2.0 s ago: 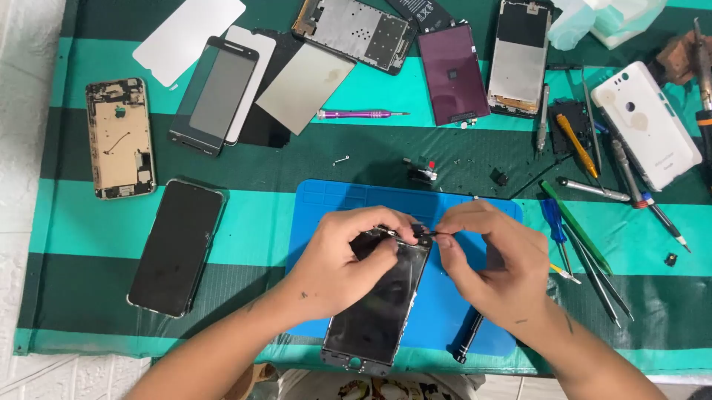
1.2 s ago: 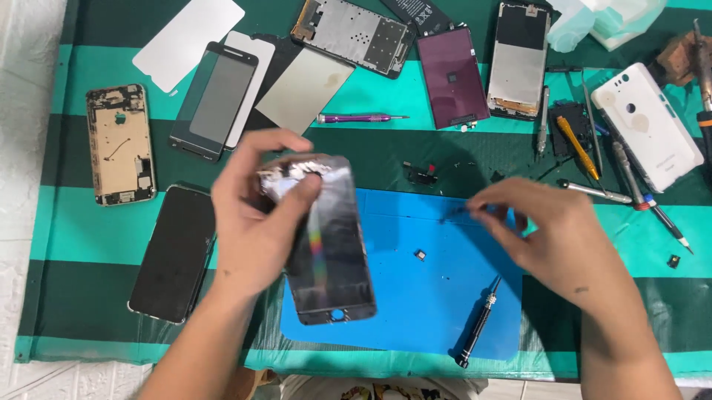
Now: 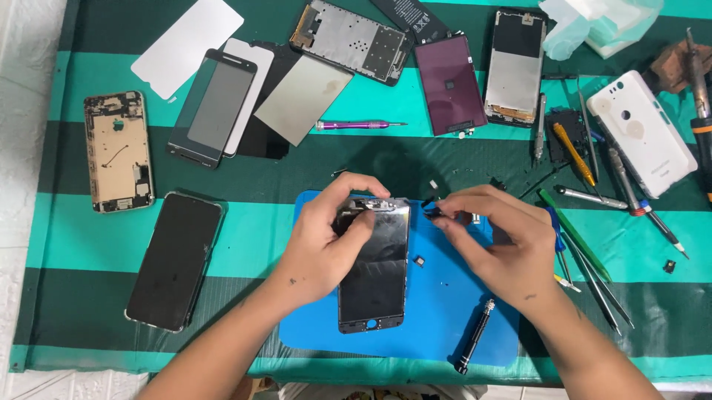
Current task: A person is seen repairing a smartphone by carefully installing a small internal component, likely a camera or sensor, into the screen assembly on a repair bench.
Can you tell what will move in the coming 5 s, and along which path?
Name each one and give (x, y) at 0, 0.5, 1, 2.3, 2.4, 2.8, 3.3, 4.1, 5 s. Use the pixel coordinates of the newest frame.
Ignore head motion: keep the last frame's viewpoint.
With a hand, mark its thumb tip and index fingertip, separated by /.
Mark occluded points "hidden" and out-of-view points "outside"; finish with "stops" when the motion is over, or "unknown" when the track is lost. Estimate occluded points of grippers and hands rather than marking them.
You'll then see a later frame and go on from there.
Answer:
black phone screen assembly: (374, 267) (401, 283) (402, 287) (403, 291) (402, 290) (403, 290) (404, 289) (402, 289) (401, 299)
black flex cable with red tab: (434, 206) (414, 216) (408, 224) (411, 252) (411, 252) (412, 255) (423, 260) (421, 246) (424, 238)
left hand: (369, 212)/(387, 201) (393, 226)/(412, 213) (386, 236)/(417, 221) (387, 251)/(415, 231) (386, 252)/(414, 232) (386, 252)/(415, 232) (386, 249)/(414, 231) (392, 238)/(416, 217) (391, 242)/(419, 222)
right hand: (437, 221)/(442, 209) (438, 233)/(430, 222) (438, 245)/(425, 233) (430, 265)/(429, 258) (433, 267)/(431, 260) (434, 266)/(434, 262) (445, 271)/(434, 260) (439, 266)/(448, 246) (449, 264)/(438, 261)

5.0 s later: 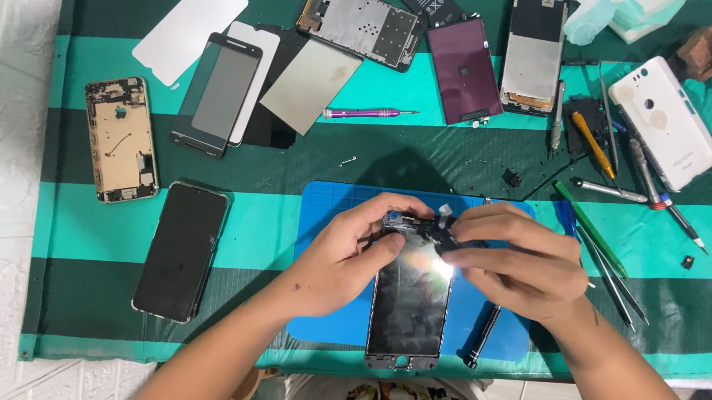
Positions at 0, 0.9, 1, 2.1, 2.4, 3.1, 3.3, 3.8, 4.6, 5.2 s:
black phone screen assembly: (411, 294) (422, 275) (422, 278) (421, 304) (418, 302) (418, 301) (419, 301) stops
black flex cable with red tab: (436, 232) (429, 267) (431, 270) (439, 243) (430, 244) (426, 244) (426, 244) stops
left hand: (401, 236)/(429, 215) (416, 251)/(431, 234) (418, 258)/(429, 243) (407, 245)/(436, 228) (408, 231)/(431, 231) (409, 242)/(434, 238) (407, 245)/(434, 239) (409, 246)/(436, 240) stops
right hand: (461, 259)/(449, 256) (454, 286)/(454, 268) (458, 292)/(454, 276) (466, 259)/(460, 247) (453, 268)/(444, 257) (451, 262)/(441, 247) (456, 263)/(441, 251) (452, 265)/(441, 252) (458, 263)/(448, 255) (456, 261)/(449, 254)

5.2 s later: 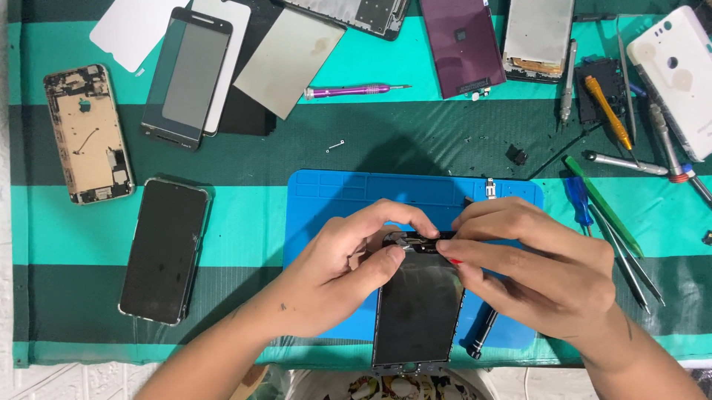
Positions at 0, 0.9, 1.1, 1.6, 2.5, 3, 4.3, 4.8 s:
left hand: (401, 248)/(428, 236) (404, 245)/(419, 236) (406, 245)/(421, 238) (410, 249)/(423, 238) (418, 257)/(428, 235) stops

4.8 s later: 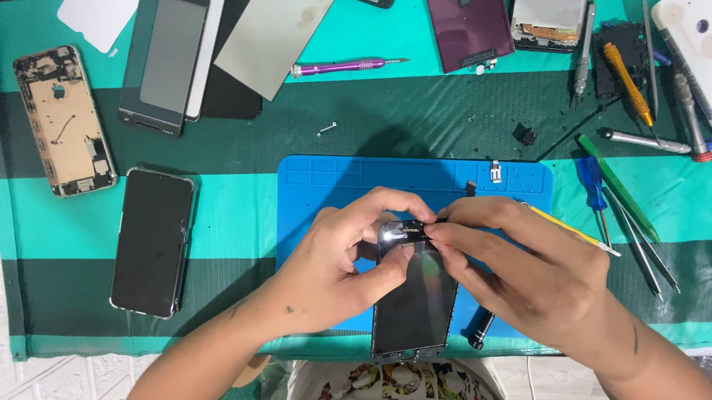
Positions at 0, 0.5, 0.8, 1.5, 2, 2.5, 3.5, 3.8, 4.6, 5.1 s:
black flex cable with red tab: (414, 233) (412, 234) (413, 235) (411, 235) (410, 235) (410, 235) (415, 240) (412, 244) (418, 273) (420, 282)
left hand: (416, 248)/(431, 224) (412, 247)/(430, 224) (412, 247)/(429, 227) (412, 248)/(430, 226) (415, 247)/(429, 226) (415, 247)/(429, 228) (396, 250)/(419, 224) (399, 255)/(419, 222) (399, 283)/(423, 250) (402, 296)/(411, 256)
right hand: (442, 252)/(439, 238) (447, 252)/(439, 239) (446, 255)/(438, 238) (445, 259)/(437, 240) (443, 258)/(436, 238) (441, 259)/(432, 236) (445, 250)/(450, 233) (453, 271)/(453, 255) (444, 292)/(441, 275) (450, 289)/(447, 281)

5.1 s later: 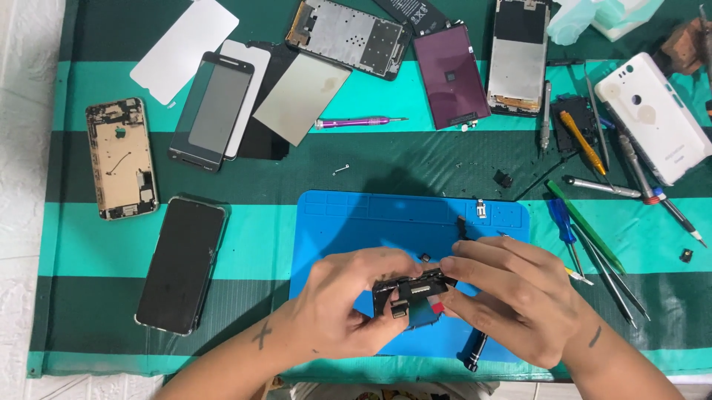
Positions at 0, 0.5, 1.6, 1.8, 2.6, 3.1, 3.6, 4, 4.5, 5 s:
black phone screen assembly: (412, 303) (419, 305) (410, 318) (410, 317) (406, 305) (413, 298) (314, 235) (314, 215) (374, 238) (391, 255)
black flex cable with red tab: (418, 292) (424, 304) (416, 284) (414, 279) (409, 275) (414, 278) (278, 191) (273, 171) (363, 198) (387, 218)
left hand: (404, 304)/(411, 269) (409, 310)/(423, 287) (401, 287)/(413, 261) (409, 293)/(413, 254) (409, 283)/(408, 256) (412, 280)/(419, 253) (268, 189)/(246, 168) (267, 171)/(273, 156) (359, 197)/(373, 186) (388, 218)/(400, 205)
right hand: (443, 300)/(440, 290) (459, 314)/(469, 312) (440, 301)/(435, 276) (438, 293)/(433, 271) (431, 280)/(444, 266) (427, 271)/(425, 248) (494, 205)/(494, 196) (490, 214)/(481, 192) (471, 247)/(473, 240) (458, 246)/(457, 235)

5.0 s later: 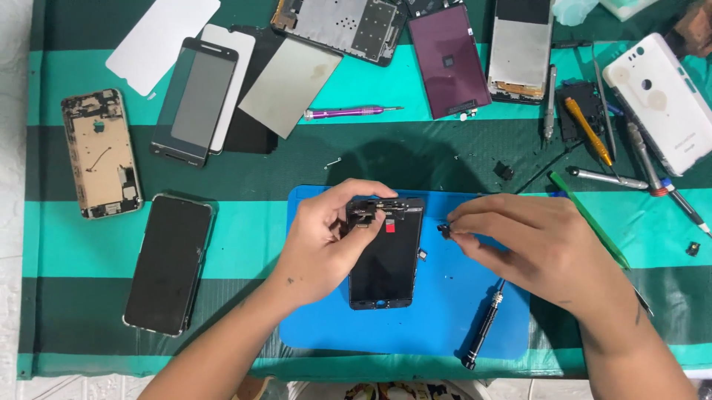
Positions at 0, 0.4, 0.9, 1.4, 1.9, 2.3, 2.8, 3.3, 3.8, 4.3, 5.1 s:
black flex cable with red tab: (380, 216) (382, 220) (386, 226) (388, 225) (385, 225) (390, 230) (392, 229) (392, 232) (389, 231) (385, 218) (349, 193)
small black camera and sensor flex cable: (445, 230) (431, 241) (435, 240) (427, 228) (450, 234) (456, 233) (452, 218) (453, 236) (466, 237) (459, 210) (455, 211)
left hand: (382, 216)/(394, 201) (385, 220)/(396, 203) (385, 234)/(399, 204) (385, 228)/(400, 204) (381, 228)/(402, 208) (390, 242)/(404, 210) (400, 252)/(409, 217) (398, 249)/(406, 216) (393, 242)/(405, 218) (376, 233)/(401, 212) (354, 199)/(366, 195)
right hand: (456, 245)/(455, 233) (448, 245)/(447, 238) (453, 240)/(440, 221) (445, 237)/(435, 219) (454, 230)/(461, 220) (453, 237)/(458, 222) (448, 224)/(448, 224) (449, 235)/(451, 226) (461, 229)/(470, 224) (468, 201)/(455, 202) (455, 208)/(449, 183)

